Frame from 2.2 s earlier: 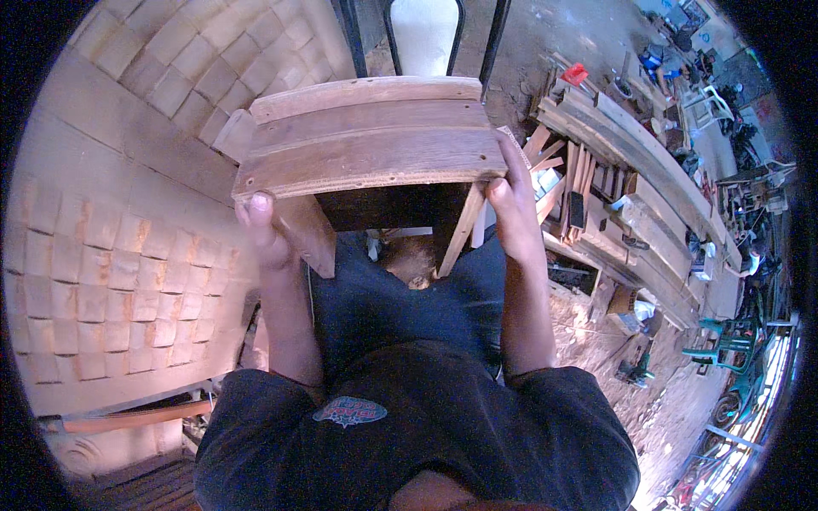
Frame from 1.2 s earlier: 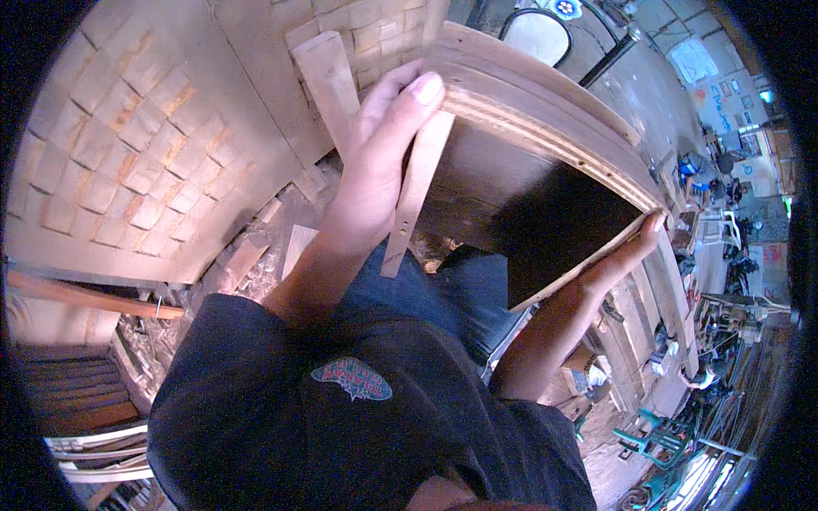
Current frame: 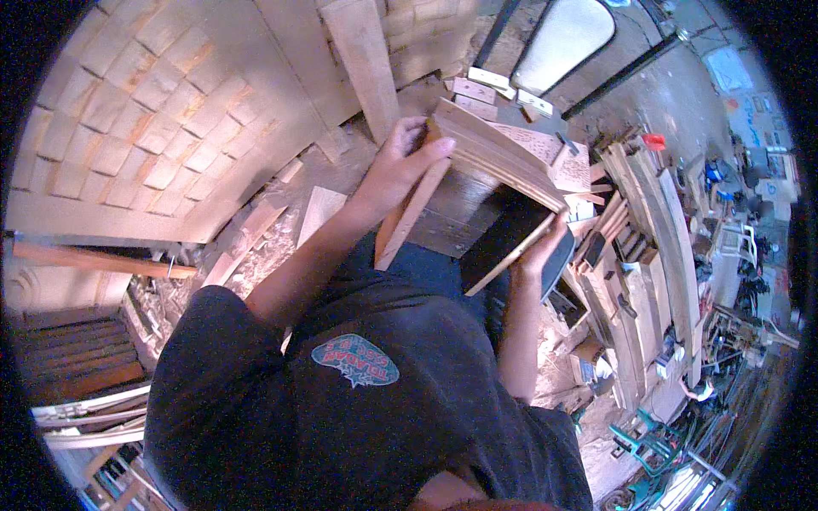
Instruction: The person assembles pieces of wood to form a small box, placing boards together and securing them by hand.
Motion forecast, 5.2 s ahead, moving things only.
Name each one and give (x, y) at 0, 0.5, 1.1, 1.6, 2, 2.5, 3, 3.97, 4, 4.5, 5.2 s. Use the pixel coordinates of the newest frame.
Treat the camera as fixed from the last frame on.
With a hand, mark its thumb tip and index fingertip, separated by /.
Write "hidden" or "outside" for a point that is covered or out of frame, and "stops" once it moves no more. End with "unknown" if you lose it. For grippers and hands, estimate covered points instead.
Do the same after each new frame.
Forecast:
open wooden box frame: (467, 220) (469, 226) (474, 235) (476, 237) (472, 232) (471, 224) (468, 222) (465, 218) (464, 224) (465, 208) (477, 156)
layered wooden front panel: (498, 153) (503, 168) (508, 181) (505, 175) (503, 165) (510, 160) (503, 160) (501, 161) (500, 166) (495, 136) (489, 105)
left hand: (448, 141)/(430, 124) (455, 165)/(435, 125) (471, 189)/(449, 126) (470, 203)/(454, 127) (471, 196)/(453, 126) (470, 197)/(453, 125) (471, 197)/(454, 123) (469, 202)/(454, 127) (468, 203)/(453, 128) (471, 163)/(445, 115) (465, 105)/(463, 109)
right hand: (568, 211)/(547, 187) (572, 226)/(546, 202) (535, 243)/(553, 210) (540, 228)/(556, 207) (542, 221)/(544, 194) (551, 216)/(559, 192) (545, 220)/(548, 192) (543, 218)/(550, 191) (543, 219)/(549, 192) (528, 178)/(537, 161) (520, 123)/(514, 108)

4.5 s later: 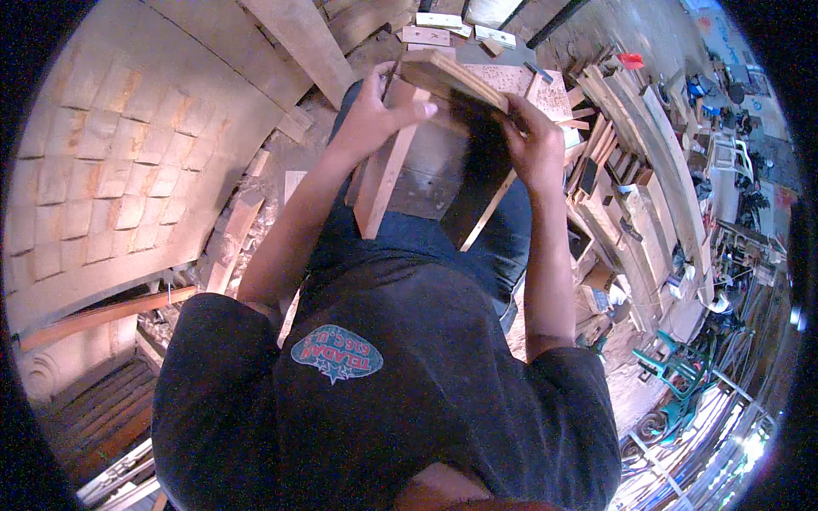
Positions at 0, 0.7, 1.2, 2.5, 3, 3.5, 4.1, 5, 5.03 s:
open wooden box frame: (435, 166) (441, 102) (445, 102) stops
layered wooden front panel: (454, 79) (445, 44) (444, 45) (454, 48) stops
hammer with wooden handle: (533, 89) (533, 89) (533, 89) (529, 111) (515, 84) (504, 96) (497, 98) stops
left hand: (432, 114)/(394, 69) (416, 53)/(416, 58) (418, 58)/(416, 59) (409, 34)/(408, 32) (413, 34)/(411, 32) (412, 33)/(412, 32) (409, 37)/(410, 37) stops
right hand: (501, 118)/(507, 97) (481, 60)/(472, 46) (480, 61)/(472, 47) (506, 148)/(519, 154) (502, 124)/(511, 140) (491, 142)/(501, 158) (481, 147)/(497, 157) (478, 143)/(498, 139) (481, 142)/(499, 139)

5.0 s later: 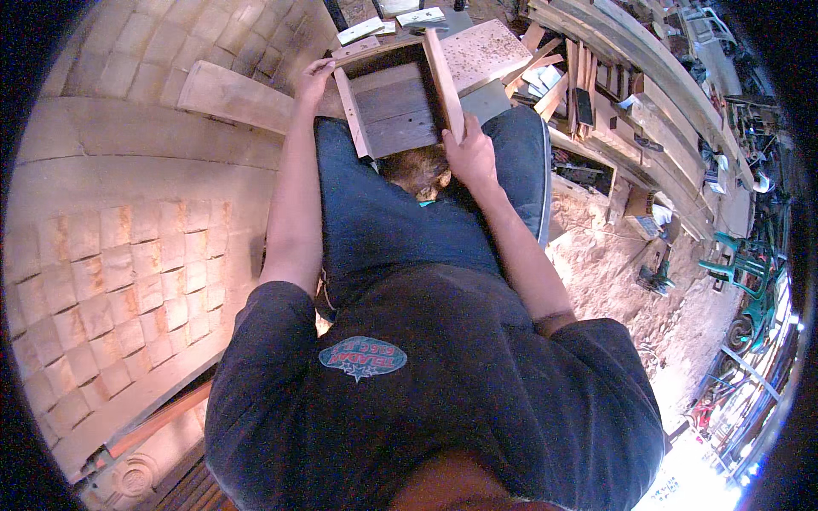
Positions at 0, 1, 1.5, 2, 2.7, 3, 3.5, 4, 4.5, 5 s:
hammer with wooden handle: (442, 79) (444, 84) (444, 86) (445, 85) (446, 85) (446, 84) (454, 80) (460, 60) (483, 77) (484, 78)
left hand: (334, 62)/(336, 61) (326, 64)/(328, 62) (331, 62)/(331, 61) (339, 65)/(333, 57) (345, 72)/(335, 62) (346, 70)/(336, 59) (346, 68)/(335, 58) (348, 68)/(336, 58) (349, 71)/(338, 58) (340, 71)/(332, 61)
right hand: (447, 129)/(465, 117) (453, 138)/(465, 119) (453, 139)/(463, 115) (454, 139)/(462, 115) (454, 141)/(468, 121) (453, 138)/(466, 127) (458, 135)/(457, 133) (463, 129)/(460, 124) (487, 129)/(486, 134) (482, 118)/(488, 122)

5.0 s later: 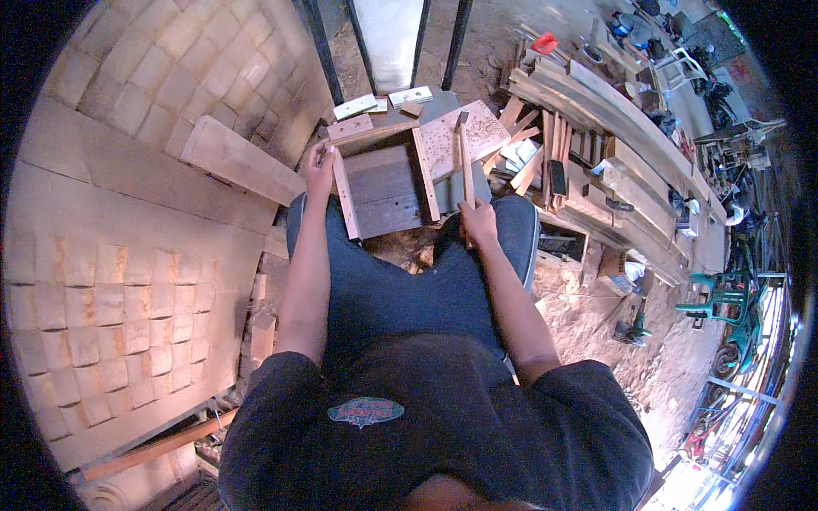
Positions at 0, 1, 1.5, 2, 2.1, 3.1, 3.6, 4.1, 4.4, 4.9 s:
left hand: (334, 148)/(328, 137) (330, 145)/(320, 138) (328, 257)/(300, 236) (324, 303)/(302, 292) (322, 302)/(301, 291) (317, 307)/(302, 293) (310, 308)/(301, 294) (305, 311)/(304, 301) (303, 310)/(296, 300) (305, 309)/(298, 298)
right hand: (462, 200)/(467, 203) (465, 193)/(471, 204) (469, 194)/(478, 201) (453, 198)/(452, 196) (454, 199)/(451, 196) (449, 193)/(445, 199) (447, 186)/(440, 191) (455, 182)/(454, 190) (445, 187)/(447, 195) (448, 190)/(454, 194)

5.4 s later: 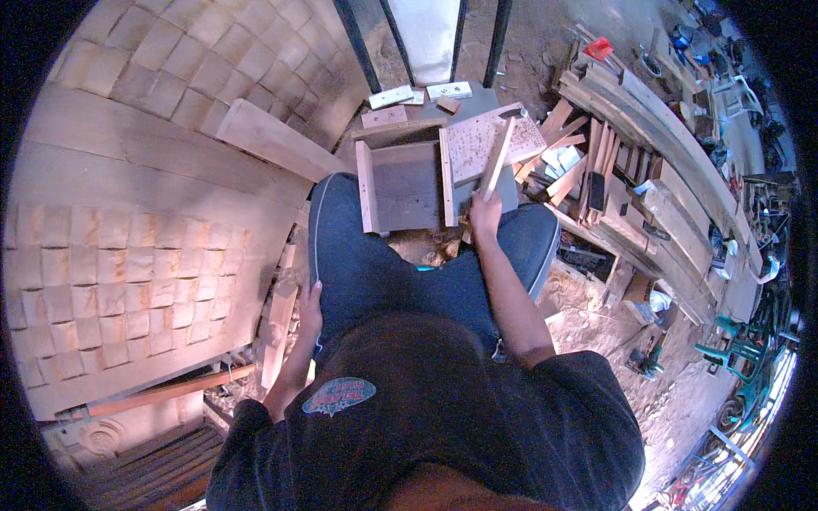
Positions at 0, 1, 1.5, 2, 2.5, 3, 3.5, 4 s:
left hand: (316, 284)/(316, 274) (256, 220)/(231, 204) unknown
right hand: (473, 193)/(480, 192) (476, 194)/(480, 194) (481, 199)/(482, 203) (478, 199)/(486, 203) (477, 202)/(476, 206) (481, 195)/(484, 198) (472, 196)/(467, 197) (493, 186)/(497, 189)

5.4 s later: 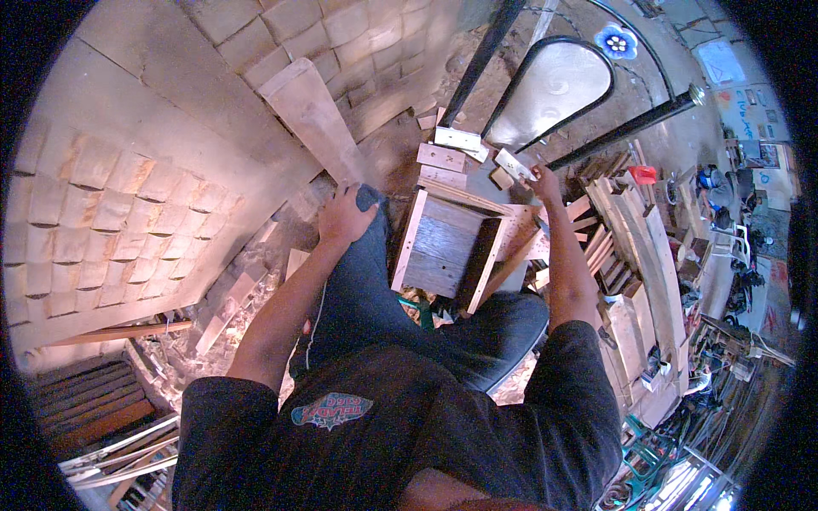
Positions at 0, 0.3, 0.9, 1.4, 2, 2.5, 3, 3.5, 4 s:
hammer with wooden handle: (509, 264) (509, 264) (509, 264) (509, 264) (509, 264) (509, 264) (509, 264) (515, 251) (512, 247)
small white wooden block with holes: (515, 167) (545, 203) (452, 288) (403, 219) (409, 183) (414, 197) (414, 203) (410, 199) (408, 197)
left hand: (373, 210)/(355, 186) (376, 206)/(358, 182) (410, 278)/(413, 276) (398, 232)/(387, 231) (405, 199)/(390, 194) (408, 212)/(395, 205) (412, 219)/(399, 211) (406, 219)/(392, 209) (405, 220)/(389, 209)
right hand: (523, 184)/(534, 173) (558, 216)/(553, 208) (446, 307)/(444, 297) (499, 294)/(503, 288) (488, 283)/(489, 280) (499, 276)/(502, 271) (500, 261)/(508, 256) (494, 257)/(511, 256) (477, 255)/(488, 255)

